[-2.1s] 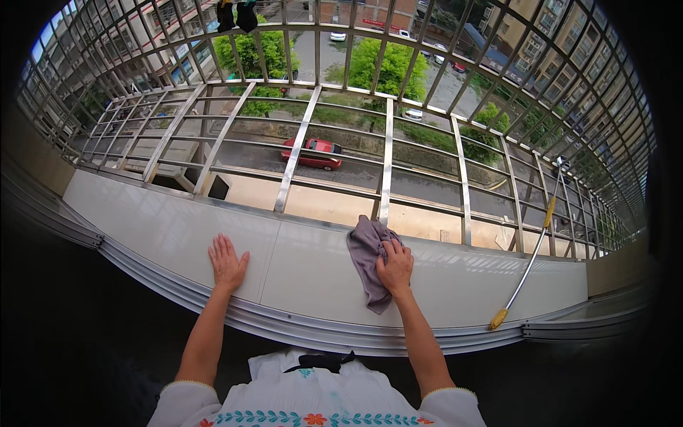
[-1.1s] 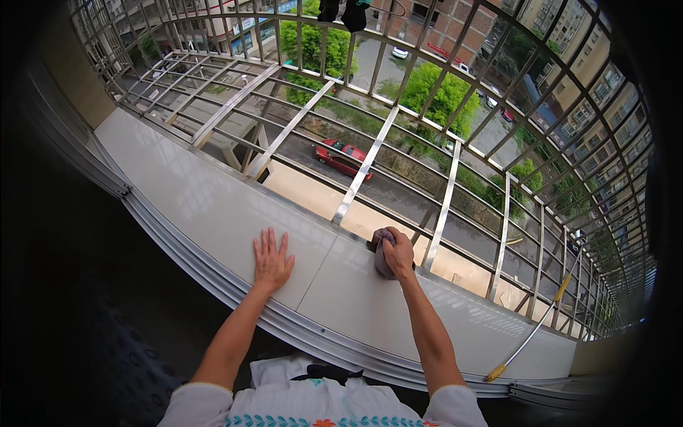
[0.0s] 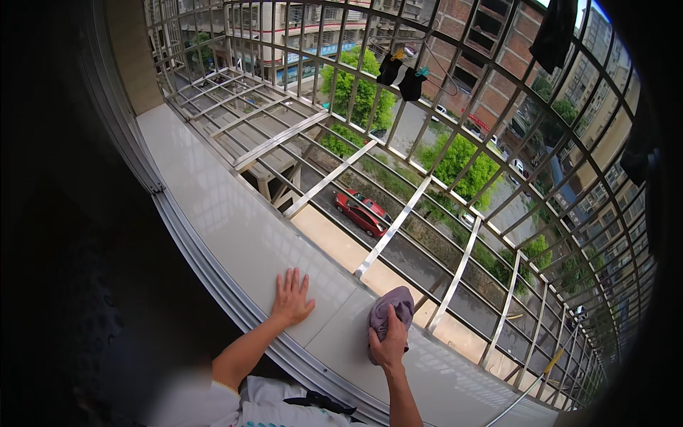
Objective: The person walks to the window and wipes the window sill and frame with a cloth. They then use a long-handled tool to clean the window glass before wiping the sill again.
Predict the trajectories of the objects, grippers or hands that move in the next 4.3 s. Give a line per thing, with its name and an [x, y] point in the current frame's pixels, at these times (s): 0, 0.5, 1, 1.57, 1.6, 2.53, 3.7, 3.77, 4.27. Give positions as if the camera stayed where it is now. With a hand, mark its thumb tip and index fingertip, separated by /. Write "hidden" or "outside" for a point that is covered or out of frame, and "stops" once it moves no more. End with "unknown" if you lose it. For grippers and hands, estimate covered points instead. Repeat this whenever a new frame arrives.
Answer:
purple cloth: [391, 314] [419, 344] [317, 291] [368, 294] [371, 294] [396, 357] [473, 377] [475, 379] [399, 337]
left hand: [313, 301]/[305, 275] [318, 301]/[311, 276] [310, 283]/[306, 266] [319, 287]/[315, 270] [320, 287]/[315, 270] [386, 332]/[381, 311] [375, 341]/[371, 314] [375, 341]/[372, 314] [364, 334]/[368, 314]
right hand: [371, 331]/[390, 307] [419, 347]/[427, 331] [294, 327]/[289, 303] [368, 310]/[374, 292] [372, 312]/[378, 294] [368, 371]/[377, 353] [462, 387]/[472, 377] [461, 385]/[471, 374] [369, 356]/[373, 337]

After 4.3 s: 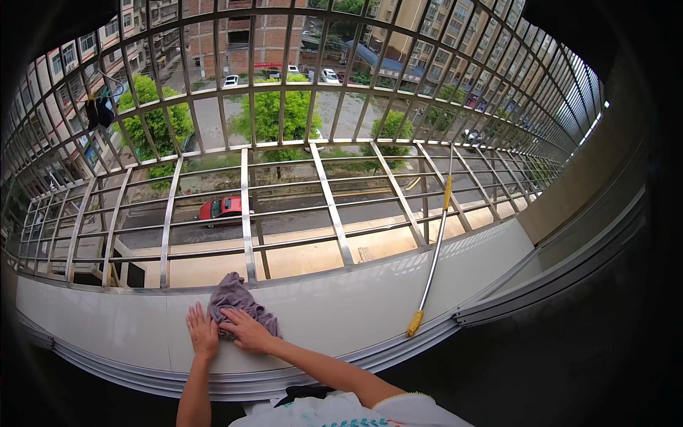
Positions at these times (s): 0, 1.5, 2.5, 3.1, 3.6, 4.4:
purple cloth: [239, 305] [371, 286] stops
metal pole with yellow grips: [442, 226] [444, 230] [473, 233] [482, 204] [477, 200] [483, 209]
right hand: [239, 338]/[223, 322] [413, 308]/[424, 305] [428, 324]/[433, 322] [457, 263]/[459, 263] [458, 256]/[460, 256] [472, 274]/[474, 275]

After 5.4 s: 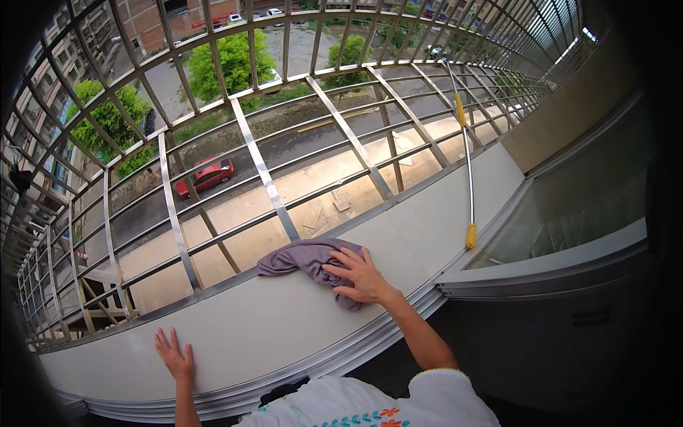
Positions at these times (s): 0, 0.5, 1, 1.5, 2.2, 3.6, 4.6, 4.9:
purple cloth: [320, 266] [382, 214] [272, 286] [220, 294] [330, 261] [442, 209] [432, 222] [430, 215]
left hand: [188, 348]/[171, 330] [190, 343]/[173, 326] [194, 342]/[176, 327] [198, 337]/[176, 320] [226, 313]/[203, 298] [236, 311]/[208, 294] unknown
right hand: [338, 284]/[329, 265] [381, 203]/[377, 189] [267, 311]/[256, 290] [223, 326]/[206, 298] [332, 259]/[328, 236] [432, 226]/[453, 224] [433, 237]/[453, 236] [436, 221]/[451, 227]

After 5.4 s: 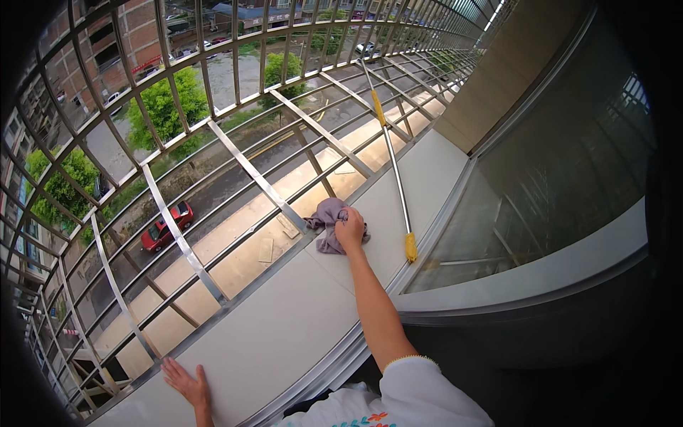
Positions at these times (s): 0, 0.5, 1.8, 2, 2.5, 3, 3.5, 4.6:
purple cloth: [333, 224] [365, 190] [352, 236] [373, 210] [344, 245] [231, 358] [164, 422] hidden
right hand: [341, 219]/[345, 209] [363, 193]/[368, 184] [365, 260]/[368, 246] [384, 228]/[389, 220] [349, 275]/[351, 254] [264, 381]/[239, 364] outside/[165, 415] outside

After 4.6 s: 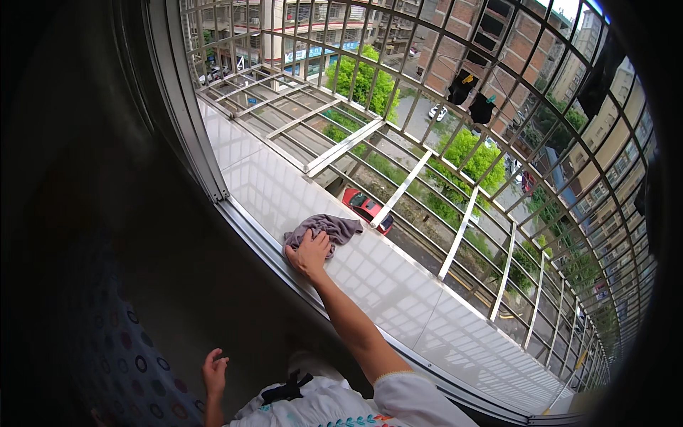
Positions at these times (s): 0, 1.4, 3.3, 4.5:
purple cloth: [321, 233] [336, 222] [272, 172] [272, 172]
sliding glass window panel: [179, 96] [179, 96] [173, 47] [208, 38]
left hand: [221, 360]/[217, 349] [256, 231]/[257, 217] [231, 260]/[226, 246] [197, 283]/[191, 269]
right hand: [287, 246]/[310, 230] [345, 228]/[356, 218] [182, 142]/[203, 122] [278, 180]/[290, 169]

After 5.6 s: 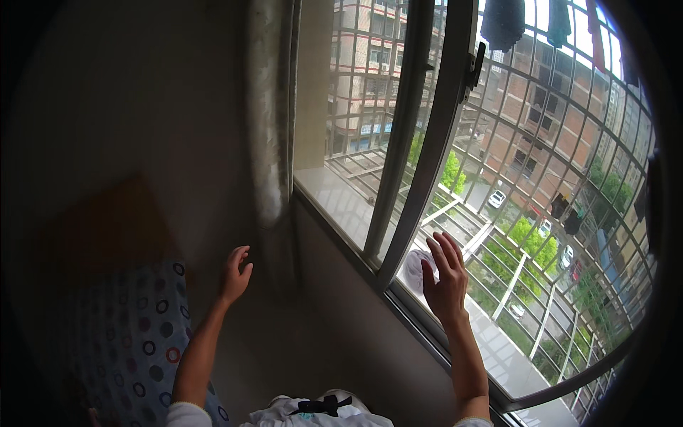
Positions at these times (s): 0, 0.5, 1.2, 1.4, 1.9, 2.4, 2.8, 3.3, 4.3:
sliding mesh window panel with latch: [363, 117] [377, 113] [357, 111] [355, 109] [411, 133] [472, 199] [490, 225] [466, 178] [477, 205]
beige patterned curtain: [269, 133] [269, 133] [249, 120] [238, 118] [248, 103] stops
left hand: [253, 266]/[250, 248] [293, 175]/[298, 156] [254, 139]/[250, 133] [276, 130]/[275, 131] [281, 113]/[292, 117] [297, 127]/[310, 131] [330, 169]/[344, 158] [384, 209]/[409, 206] [470, 307]/[484, 261]
right hand: [429, 262]/[432, 243] [424, 198]/[427, 172] [458, 234]/[477, 219] [462, 241]/[478, 225] [457, 247]/[483, 238] [364, 268]/[366, 264] [353, 288]/[354, 286] [357, 317]/[359, 311] [363, 301]/[365, 300]

